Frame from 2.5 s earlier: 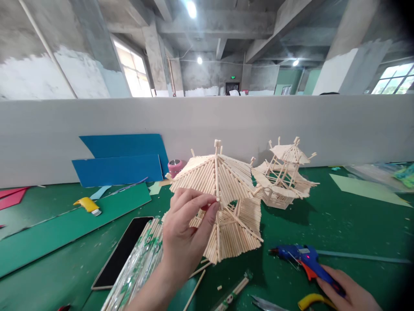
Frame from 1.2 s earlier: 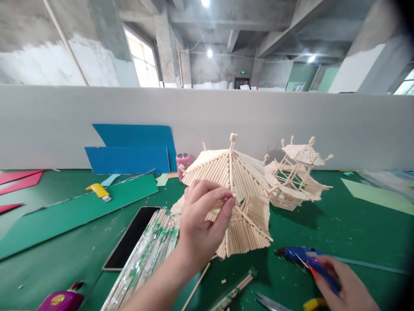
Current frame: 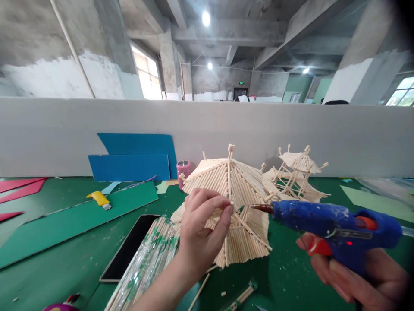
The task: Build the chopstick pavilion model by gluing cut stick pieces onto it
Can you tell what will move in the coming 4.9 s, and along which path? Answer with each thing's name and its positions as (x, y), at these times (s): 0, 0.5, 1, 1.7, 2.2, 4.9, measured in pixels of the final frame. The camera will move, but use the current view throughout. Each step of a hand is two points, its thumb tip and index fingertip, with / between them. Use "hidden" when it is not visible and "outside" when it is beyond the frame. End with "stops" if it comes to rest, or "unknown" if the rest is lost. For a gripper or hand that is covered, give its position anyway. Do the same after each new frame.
blue hot glue gun: hidden (308, 218) (302, 216) (304, 216) (300, 216) (325, 276)

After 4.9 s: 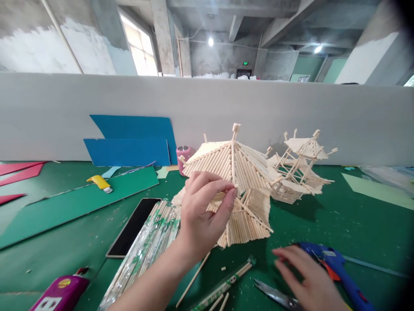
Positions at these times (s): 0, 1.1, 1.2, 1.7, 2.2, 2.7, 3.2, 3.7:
tiny cut stick piece: (223, 269) (253, 227) (255, 224) (243, 184) (235, 184) stops

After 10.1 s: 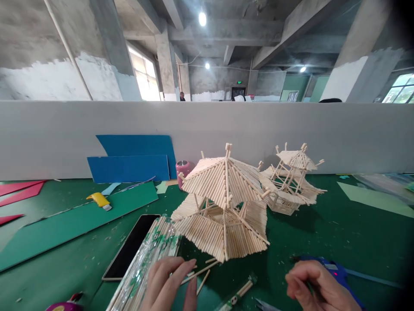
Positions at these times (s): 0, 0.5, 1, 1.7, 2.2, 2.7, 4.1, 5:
large chopstick pavilion model: (224, 206) (224, 206) (224, 206) (226, 206) (223, 201) (226, 195) (226, 194) (232, 197)

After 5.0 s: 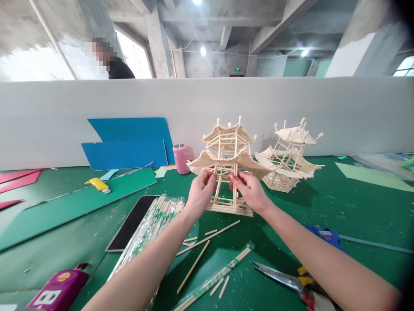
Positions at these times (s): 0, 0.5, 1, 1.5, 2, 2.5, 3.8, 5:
large chopstick pavilion model: (228, 168) (226, 167) (227, 157) (225, 155) (208, 162) (212, 163) (209, 165) (213, 173)
bare wooden stick: (193, 266) (193, 266) (193, 266) (193, 266) (193, 266) (193, 266) (197, 279) (212, 270)
left hand: (219, 175)/(219, 181) (219, 158)/(218, 168) (221, 158)/(222, 166) (220, 161)/(220, 167) (208, 172)/(207, 179) (209, 174)/(208, 182) (201, 177)/(201, 182) (206, 194)/(203, 199)
right hand: (230, 176)/(226, 177) (230, 155)/(228, 162) (233, 156)/(233, 165) (234, 162)/(231, 171) (218, 175)/(215, 172) (237, 221)/(232, 221) (202, 258)/(196, 229) (241, 226)/(232, 222)

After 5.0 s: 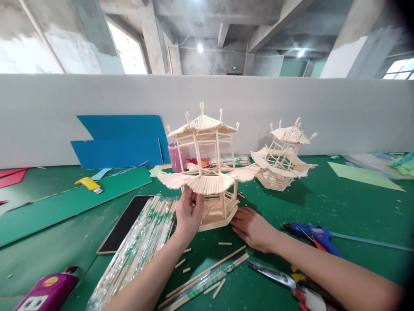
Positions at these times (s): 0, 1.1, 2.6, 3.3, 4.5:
large chopstick pavilion model: (208, 173) (209, 164) (208, 165) stops
left hand: (201, 194)/(198, 199) (206, 173)/(205, 180) stops
right hand: (236, 226)/(228, 221) (248, 201)/(240, 198) (252, 210)/(251, 204) (246, 205)/(245, 199) (231, 232)/(230, 228)

